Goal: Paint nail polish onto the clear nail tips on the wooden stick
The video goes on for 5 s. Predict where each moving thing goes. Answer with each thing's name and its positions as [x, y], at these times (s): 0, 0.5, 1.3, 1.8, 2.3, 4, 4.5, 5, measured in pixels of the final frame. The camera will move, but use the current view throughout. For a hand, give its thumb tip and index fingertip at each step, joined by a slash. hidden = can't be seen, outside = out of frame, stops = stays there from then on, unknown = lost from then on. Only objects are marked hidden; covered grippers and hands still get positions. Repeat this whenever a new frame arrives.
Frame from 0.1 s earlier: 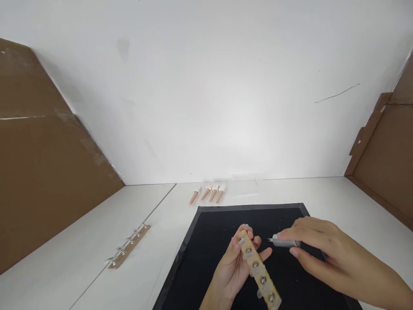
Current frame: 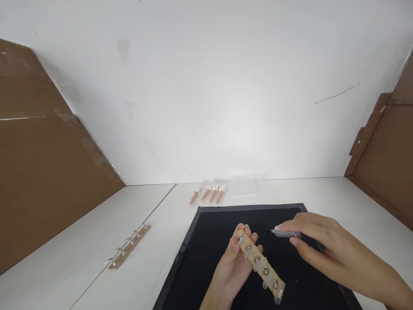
wooden stick with clear nail tips: [259, 263] [259, 241] [264, 242] [264, 246] [253, 241] [239, 234] stops
silver nail polish brush cap: [286, 232] [292, 217] [295, 241] [299, 244] [296, 236] [252, 223] hidden hidden
left hand: [235, 239]/[240, 228] [233, 235]/[230, 226] [234, 245]/[235, 230] [260, 255]/[251, 238] [245, 246]/[239, 233] [231, 234]/[226, 224] [231, 234]/[226, 221] [229, 235]/[224, 226]
right hand: [293, 240]/[275, 234] [288, 216]/[290, 229] [286, 254]/[303, 254] [291, 255]/[310, 257] [297, 245]/[298, 250] [248, 232]/[245, 224] unknown

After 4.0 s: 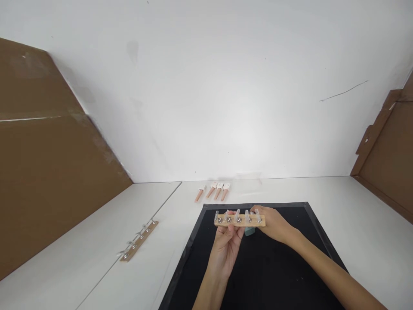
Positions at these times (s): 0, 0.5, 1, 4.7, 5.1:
silver nail polish brush cap: [253, 213] hidden hidden hidden [262, 193]

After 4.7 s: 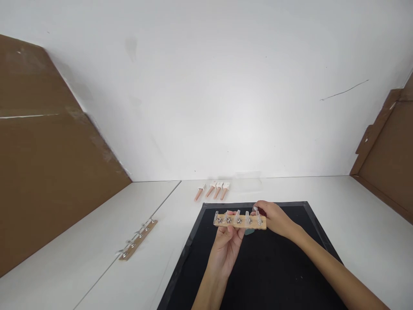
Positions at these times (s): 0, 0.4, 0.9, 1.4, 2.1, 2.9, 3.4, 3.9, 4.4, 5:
wooden stick with clear nail tips: [239, 221] [240, 224] [241, 229] [243, 232] [239, 234] [269, 230] [270, 232] [270, 232] [269, 233] [267, 234]
silver nail polish brush cap: hidden [263, 192] [265, 200] [269, 210] [289, 216] [286, 225] [286, 224] [286, 224] [287, 223] [288, 221]
left hand: [232, 222]/[226, 212] [231, 227]/[228, 214] [230, 231]/[232, 220] [233, 234]/[235, 223] [230, 235]/[232, 223] [262, 234]/[260, 222] [263, 236]/[260, 223] stops

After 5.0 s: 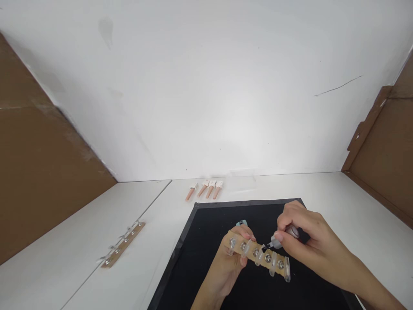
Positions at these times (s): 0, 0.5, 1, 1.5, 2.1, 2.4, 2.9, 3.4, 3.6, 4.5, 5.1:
wooden stick with clear nail tips: [257, 253] [254, 256] [257, 246] [257, 249] [251, 258] [254, 251] [254, 252] [248, 257] [246, 256] [251, 253] [248, 257]
silver nail polish brush cap: [284, 237] [292, 231] [283, 247] [281, 244] [287, 237] [283, 247] [282, 243] [283, 234] [281, 237] [276, 246] [281, 238]
left hand: [247, 259]/[247, 240] [245, 260]/[244, 242] [248, 253]/[246, 234] [247, 257]/[246, 235] [239, 264]/[240, 242] [241, 257]/[242, 236] [241, 257]/[243, 236] [236, 266]/[238, 244] [237, 271]/[240, 246] [241, 267]/[247, 243] [239, 272]/[245, 247]
right hand: [277, 231]/[287, 246] [286, 221]/[295, 238] [276, 240]/[286, 258] [276, 238]/[287, 257] [281, 231]/[291, 251] [275, 239]/[287, 257] [275, 237]/[286, 255] [281, 232]/[282, 238] [284, 237]/[279, 244] [283, 246]/[273, 260] [287, 238]/[278, 249]

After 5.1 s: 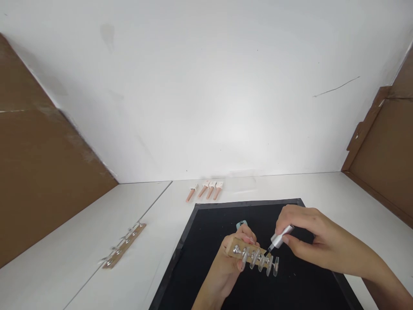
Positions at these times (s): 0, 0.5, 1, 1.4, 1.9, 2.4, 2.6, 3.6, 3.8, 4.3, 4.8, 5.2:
silver nail polish brush cap: [281, 236] [276, 244] [281, 237] [279, 237] [281, 237] [279, 238] [281, 235] [280, 238] [283, 236] [280, 238] [274, 250] [286, 237]
left hand: [244, 266]/[249, 245] [246, 261]/[250, 241] [243, 263]/[247, 242] [243, 261]/[248, 244] [241, 261]/[246, 241] [243, 261]/[247, 242] [244, 262]/[246, 243] [240, 247]/[241, 246] [239, 247]/[240, 247] [240, 247]/[241, 248] [244, 247]/[245, 239] [236, 260]/[240, 246]
right hand: [287, 236]/[279, 245] [284, 244]/[274, 255] [286, 239]/[278, 246] [286, 240]/[277, 248] [284, 237]/[276, 243] [284, 237]/[276, 244] [286, 237]/[276, 243] [284, 238]/[277, 244] [287, 236]/[280, 242] [285, 238]/[277, 246] [284, 248]/[274, 265] [289, 238]/[282, 244]

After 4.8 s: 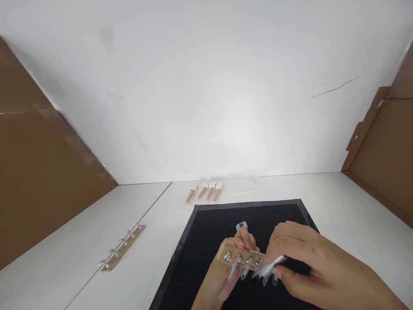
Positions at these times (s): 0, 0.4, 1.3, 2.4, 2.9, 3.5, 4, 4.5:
wooden stick with clear nail tips: [247, 258] [242, 268] [248, 276] [243, 285] [242, 273] [243, 290] [249, 275] [256, 273]
silver nail polish brush cap: [271, 265] [283, 250] [287, 257] [285, 259] [325, 266] [272, 275] [275, 258] [279, 258]
left hand: [239, 261]/[241, 251] [231, 274]/[236, 259] [241, 306]/[247, 273] outside/[240, 284] [222, 270]/[235, 245] [228, 268]/[244, 254] [235, 261]/[249, 248] [240, 262]/[255, 246]
right hand: [281, 263]/[270, 283] [287, 251]/[279, 258] [288, 256]/[281, 265] [290, 258]/[281, 271] [328, 269]/[318, 282] [276, 268]/[259, 284] [276, 253]/[269, 265] [280, 254]/[273, 270]

